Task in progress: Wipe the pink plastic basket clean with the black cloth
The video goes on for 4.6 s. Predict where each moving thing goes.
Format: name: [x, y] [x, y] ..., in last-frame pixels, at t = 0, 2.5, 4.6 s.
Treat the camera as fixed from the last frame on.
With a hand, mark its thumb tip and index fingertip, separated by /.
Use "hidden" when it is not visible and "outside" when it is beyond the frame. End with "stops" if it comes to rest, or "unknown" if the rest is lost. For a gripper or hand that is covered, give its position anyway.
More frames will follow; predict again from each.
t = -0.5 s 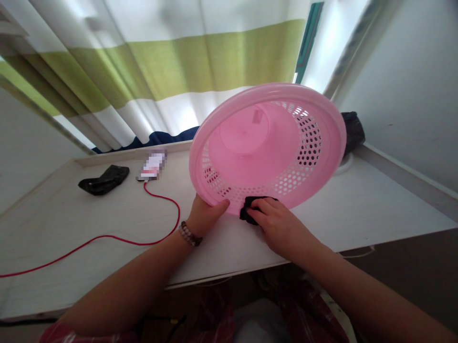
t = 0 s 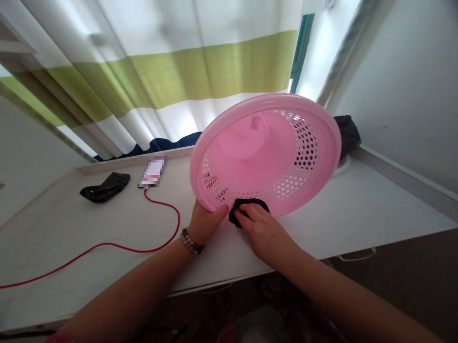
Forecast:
pink plastic basket: [265, 156] [251, 164] hidden
black cloth: [243, 211] hidden [248, 224]
left hand: [227, 206]/[221, 183] [223, 207]/[205, 174] unknown

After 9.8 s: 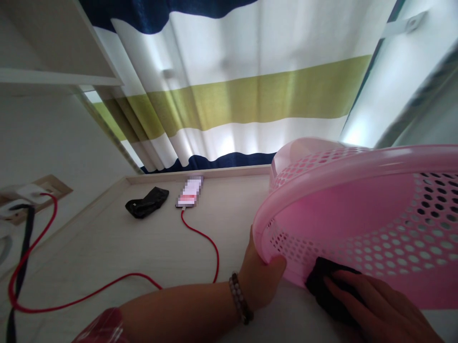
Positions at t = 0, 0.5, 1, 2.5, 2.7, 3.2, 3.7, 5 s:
pink plastic basket: [361, 221] [354, 219] [371, 220] [358, 208] [378, 215] [362, 215] [340, 216] [334, 214]
black cloth: hidden [300, 284] [333, 296] [307, 287] [321, 293] [304, 284] [330, 297] [303, 278]
left hand: [282, 259]/[268, 218] [285, 258]/[270, 218] [286, 259]/[271, 218] [299, 263]/[297, 244] [297, 263]/[294, 238] [298, 263]/[299, 244] [298, 261]/[291, 240] [295, 261]/[293, 247]

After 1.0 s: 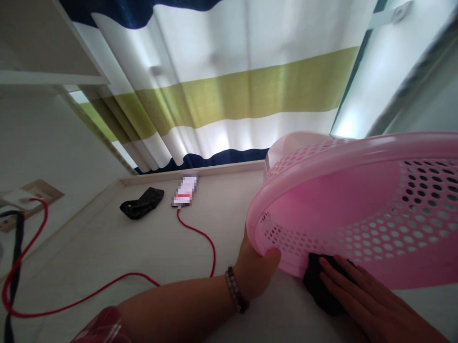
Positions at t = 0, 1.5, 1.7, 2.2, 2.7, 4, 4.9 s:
pink plastic basket: [356, 208] [346, 198] [363, 203] [349, 204] [330, 206] [323, 204] [342, 213]
black cloth: [324, 282] [299, 276] [313, 280] [296, 272] [321, 283] [294, 267] [323, 282]
left hand: [279, 250]/[263, 211] [291, 253]/[290, 235] [289, 253]/[287, 230] [290, 253]/[291, 236] [290, 252]/[284, 232] [287, 252]/[286, 239] [296, 261]/[285, 232]
right hand: [353, 315]/[320, 280] [320, 294]/[300, 270] [340, 296]/[313, 273] [318, 289]/[294, 262] [346, 302]/[315, 272] [310, 299]/[290, 255] [358, 314]/[318, 272]

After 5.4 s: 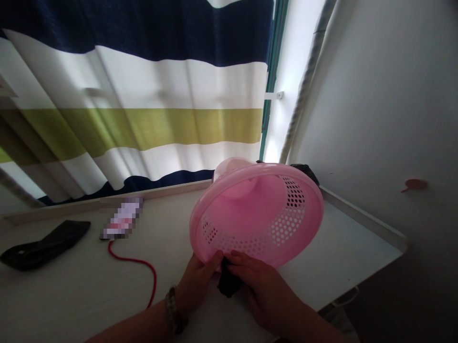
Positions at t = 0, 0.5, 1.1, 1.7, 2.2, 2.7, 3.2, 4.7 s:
pink plastic basket: [256, 215] [269, 208] [265, 205] [252, 202] [245, 192] [229, 185] [227, 184] [270, 210]
black cloth: [230, 278] [243, 275] [249, 272] [241, 273] [246, 271] [246, 271] [246, 271] [240, 279]
left hand: [221, 251]/[221, 239] [221, 256]/[221, 234] [221, 254]/[221, 238] [221, 251]/[218, 241] [222, 253]/[221, 244] [221, 252]/[220, 247] [218, 258]/[219, 257] [220, 254]/[222, 238]
right hand: [250, 290]/[225, 268] [266, 288]/[241, 268] [271, 286]/[247, 266] [258, 290]/[238, 265] [260, 286]/[243, 266] [258, 286]/[244, 263] [259, 285]/[244, 263] [258, 286]/[236, 270]

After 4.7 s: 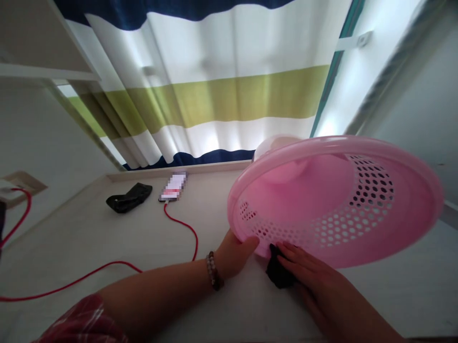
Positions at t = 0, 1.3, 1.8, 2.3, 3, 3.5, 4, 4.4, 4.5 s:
pink plastic basket: [329, 201] [330, 200] [330, 199] [331, 198] [329, 198] [320, 197] [318, 197] [321, 194] [321, 193]
black cloth: [280, 268] [268, 262] [280, 265] [282, 266] [281, 264] [275, 262] [277, 261] stops
right hand: [302, 282]/[275, 257] [290, 276]/[268, 252] [297, 275]/[276, 256] [300, 279]/[279, 257] [297, 277]/[277, 255] stops

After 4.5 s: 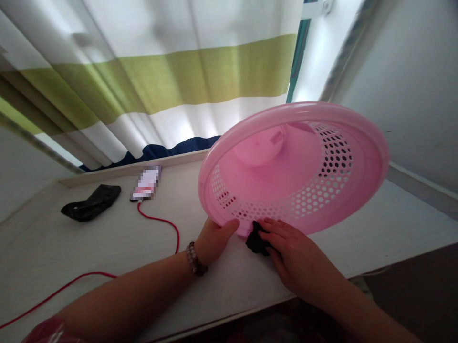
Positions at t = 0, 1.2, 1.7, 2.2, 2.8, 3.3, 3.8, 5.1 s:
pink plastic basket: [292, 169] [291, 169] [290, 169] [292, 169] [286, 168] [280, 167] [266, 180] [262, 188]
black cloth: [258, 239] [259, 239] [259, 240] [259, 243] [258, 247] [253, 242] [271, 234] [264, 262]
right hand: [272, 248]/[257, 235] [276, 250]/[257, 236] [275, 250]/[258, 236] [275, 254]/[256, 240] [275, 258]/[254, 243] [268, 252]/[251, 235] [283, 246]/[270, 228] [279, 276]/[262, 254]

